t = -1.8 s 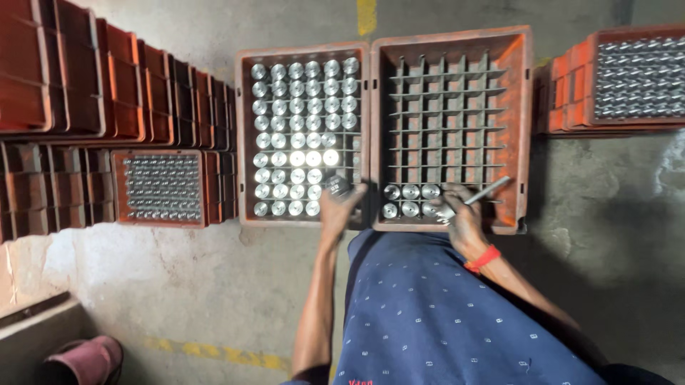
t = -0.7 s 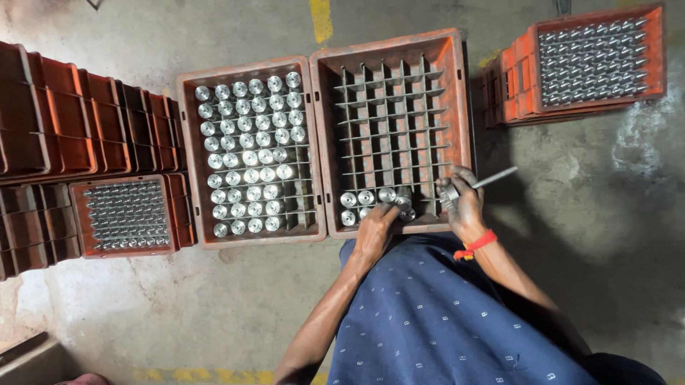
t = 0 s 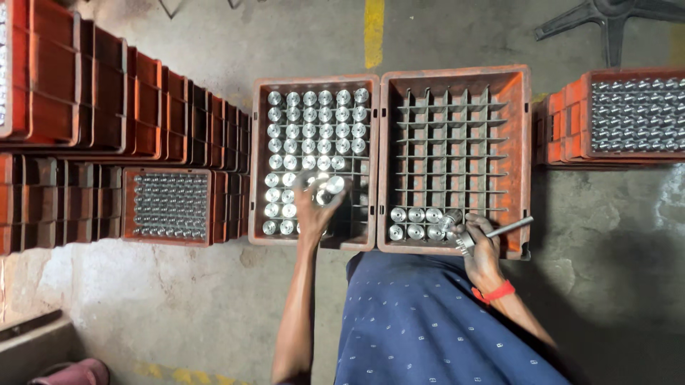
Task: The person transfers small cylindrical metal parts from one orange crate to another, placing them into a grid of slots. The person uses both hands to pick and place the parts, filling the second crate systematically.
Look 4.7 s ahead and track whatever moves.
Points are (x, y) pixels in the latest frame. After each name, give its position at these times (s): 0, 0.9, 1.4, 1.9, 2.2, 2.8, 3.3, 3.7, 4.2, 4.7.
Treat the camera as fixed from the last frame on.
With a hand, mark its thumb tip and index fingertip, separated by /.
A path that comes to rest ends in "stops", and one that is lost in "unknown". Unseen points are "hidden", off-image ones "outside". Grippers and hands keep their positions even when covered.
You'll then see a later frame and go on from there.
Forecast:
metal gauge tool with long handle: (490, 234) (488, 226) (546, 239) (527, 248) (499, 239) (467, 217) (484, 223) (545, 220) (532, 246) (503, 255)
shiny metal cylinder: (334, 185) (461, 250) (472, 243) stops
shiny metal cylinder: (338, 163) (338, 163) (338, 163) (338, 163) (340, 169) (419, 236) (458, 248) (470, 228) stops
shiny metal cylinder: (359, 147) (359, 147) (359, 147) (359, 147) (359, 147) (359, 147) (359, 147) (359, 147) (359, 147) (343, 165)
left hand: (343, 192)/(327, 176) (472, 268)/(462, 246) (430, 255)/(434, 228) (346, 202)/(332, 179) (345, 177)/(330, 157) (425, 242)/(415, 226) (464, 262)/(452, 242) (458, 247)/(462, 219) (358, 179)/(343, 159) (356, 176)/(336, 163)
right hand: (469, 224)/(468, 217) (463, 223)/(458, 216) (524, 224)/(523, 217) (505, 235)/(504, 227) (477, 229)/(476, 223) (443, 208)/(442, 199) (459, 217)/(456, 210) (523, 206)/(523, 197) (510, 233)/(509, 227) (482, 245)/(478, 237)

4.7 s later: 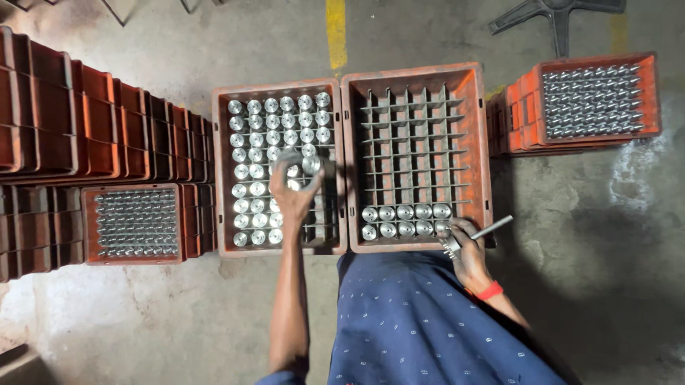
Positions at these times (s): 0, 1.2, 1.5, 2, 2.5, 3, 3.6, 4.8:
metal gauge tool with long handle: (474, 236) (515, 206) (510, 223) (475, 231) (440, 214) (450, 209) (515, 220) (431, 206)
shiny metal cylinder: (311, 164) (461, 230) stops
shiny metal cylinder: (308, 151) (308, 151) (308, 151) (312, 152) (384, 228) (424, 236) (463, 209) (463, 209)
shiny metal cylinder: (323, 135) (323, 135) (323, 135) (323, 135) (323, 135) (323, 135) (323, 135) (391, 230)
left hand: (326, 173)/(306, 161) (440, 246)/(458, 229) (391, 219)/(390, 211) (322, 147)/(300, 140) (397, 232)/(388, 217) (436, 248)/(418, 221) (414, 215)/(416, 204) (401, 239)/(393, 226)
right hand: (454, 229)/(450, 221) (495, 194)/(495, 187) (489, 213)/(488, 206) (454, 221)/(452, 216) (417, 210)/(415, 203) (427, 206)/(424, 201) (495, 209)/(494, 201) (407, 201)/(405, 194)

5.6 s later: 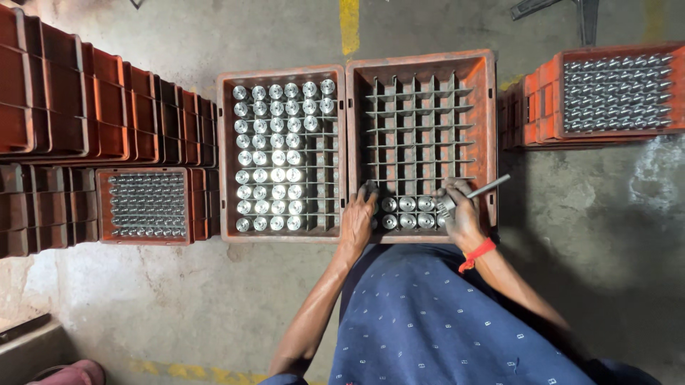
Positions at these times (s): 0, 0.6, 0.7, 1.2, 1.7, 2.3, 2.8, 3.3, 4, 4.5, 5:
metal gauge tool with long handle: (470, 196) (473, 223) (474, 224) (470, 223) (454, 210) (435, 196) (474, 195) (474, 221) (438, 200) (431, 193) (487, 180)
shiny metal cylinder: (311, 124) (311, 124) (311, 124) (312, 122) (352, 179) (410, 224) (368, 170) stops
shiny metal cylinder: (310, 107) (310, 107) (310, 107) (310, 107) (310, 107) (310, 107) (310, 107) (311, 104) (375, 194) (409, 221) (373, 156)
left hand: (366, 208)/(374, 188) (365, 194)/(378, 182) (364, 193)/(376, 178) (325, 120)/(305, 108) (370, 174)/(365, 177) (426, 239)/(415, 223) (366, 180)/(373, 163) (321, 107)/(300, 88) (391, 203)/(379, 190) (422, 238)/(413, 223) (365, 170)/(369, 142)
right hand: (448, 186)/(446, 182) (454, 210)/(454, 205) (455, 213)/(455, 208) (449, 212)/(446, 206) (431, 204)/(428, 195) (409, 197)/(407, 192) (451, 185)/(450, 178) (454, 208)/(452, 202) (416, 195)/(414, 188) (406, 196)/(402, 190) (465, 169)/(469, 164)

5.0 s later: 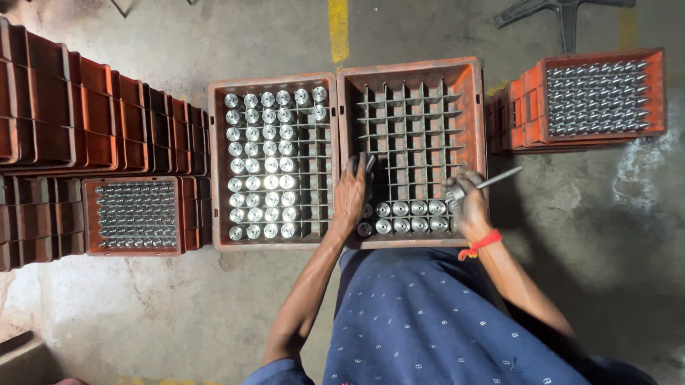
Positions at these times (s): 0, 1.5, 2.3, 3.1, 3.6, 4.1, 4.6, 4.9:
metal gauge tool with long handle: (479, 186) (415, 196) (474, 195) (474, 233) (426, 191) (431, 193) (450, 184) (489, 177)
shiny metal cylinder: (319, 112) (387, 224) (356, 137) stops
shiny metal cylinder: (302, 96) (302, 96) (302, 96) (289, 104) (387, 216) (400, 216) (411, 209) (362, 118)
left hand: (359, 178)/(363, 151) (395, 234)/(385, 215) (351, 149)/(364, 127) (304, 109)/(285, 90) (395, 223)/(388, 207) (408, 230)/(402, 211) (422, 224)/(411, 208) (360, 130)/(358, 107)
right hand: (458, 175)/(461, 170) (392, 192)/(390, 186) (453, 181)/(455, 175) (454, 219)/(453, 212) (403, 186)/(402, 178) (407, 188)/(405, 184) (427, 179)/(425, 168) (468, 161)/(469, 155)

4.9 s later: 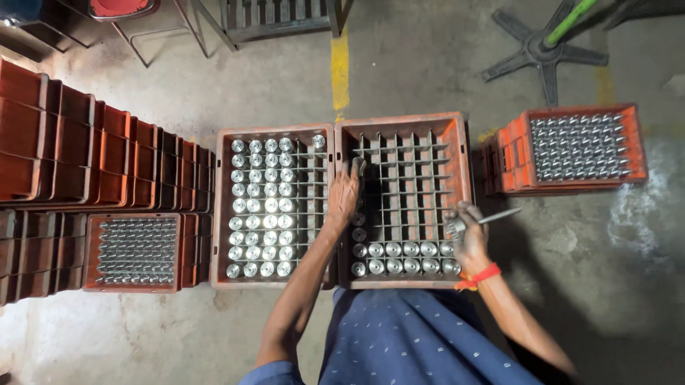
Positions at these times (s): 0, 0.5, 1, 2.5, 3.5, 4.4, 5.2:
metal gauge tool with long handle: (479, 222) (472, 257) (462, 268) (463, 247) (380, 142) (440, 258) (454, 244)
shiny metal cylinder: (319, 141) (319, 141) (300, 158) (350, 155) stops
shiny metal cylinder: (284, 268) (284, 268) (284, 268) (284, 268) (284, 268) (287, 253) (426, 281)
left hand: (356, 176)/(355, 155) (322, 148)/(303, 134) (314, 165)/(298, 151) (345, 194)/(348, 176) (288, 266)/(282, 259) (313, 253)/(303, 253) (441, 295)/(424, 279)
right hand: (458, 207)/(460, 201) (451, 243)/(451, 236) (444, 254)/(440, 246) (443, 234)/(443, 227) (367, 140)/(376, 126) (423, 253)/(416, 250) (432, 244)/(429, 235)

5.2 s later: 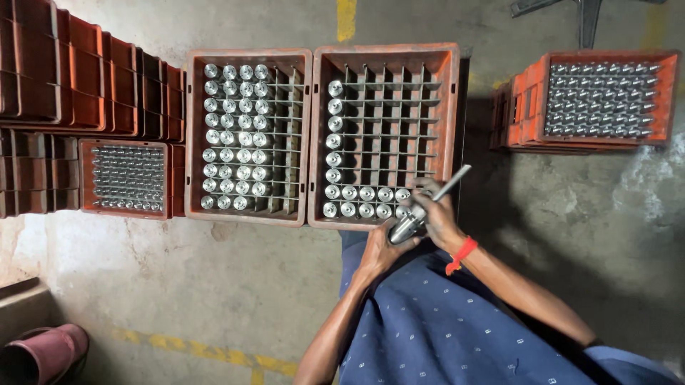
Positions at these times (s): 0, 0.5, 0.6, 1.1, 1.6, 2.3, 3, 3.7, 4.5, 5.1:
metal gauge tool with long handle: (439, 195) (486, 207) (477, 213) (452, 227) (420, 210) (410, 192) (427, 183) (462, 202) (407, 177) (461, 179)
shiny metal cylinder: (404, 229) (339, 83) (332, 75) (337, 70) stops
shiny metal cylinder: (259, 189) (259, 189) (259, 189) (259, 189) (258, 193) (370, 212) (374, 205) (355, 178) stops
shiny metal cylinder: (259, 173) (259, 173) (259, 173) (259, 173) (259, 173) (259, 173) (259, 173) (258, 173) (360, 204) (365, 181)
left hand: (416, 244)/(404, 227) (332, 97)/(327, 69) (327, 101)/(331, 71) (306, 217)/(300, 200) (273, 201)/(257, 191) (378, 220)/(372, 204) (375, 219)/(369, 197) (277, 186)/(256, 167) (377, 215)/(372, 199) (369, 202)/(370, 176)
right hand: (416, 193)/(414, 184) (467, 193)/(467, 184) (460, 198)/(459, 191) (471, 205)/(460, 206) (406, 202)/(396, 207) (388, 183)/(390, 174) (408, 176)/(409, 168) (444, 189)/(444, 183) (383, 172)/(384, 164) (440, 167)/(442, 159)

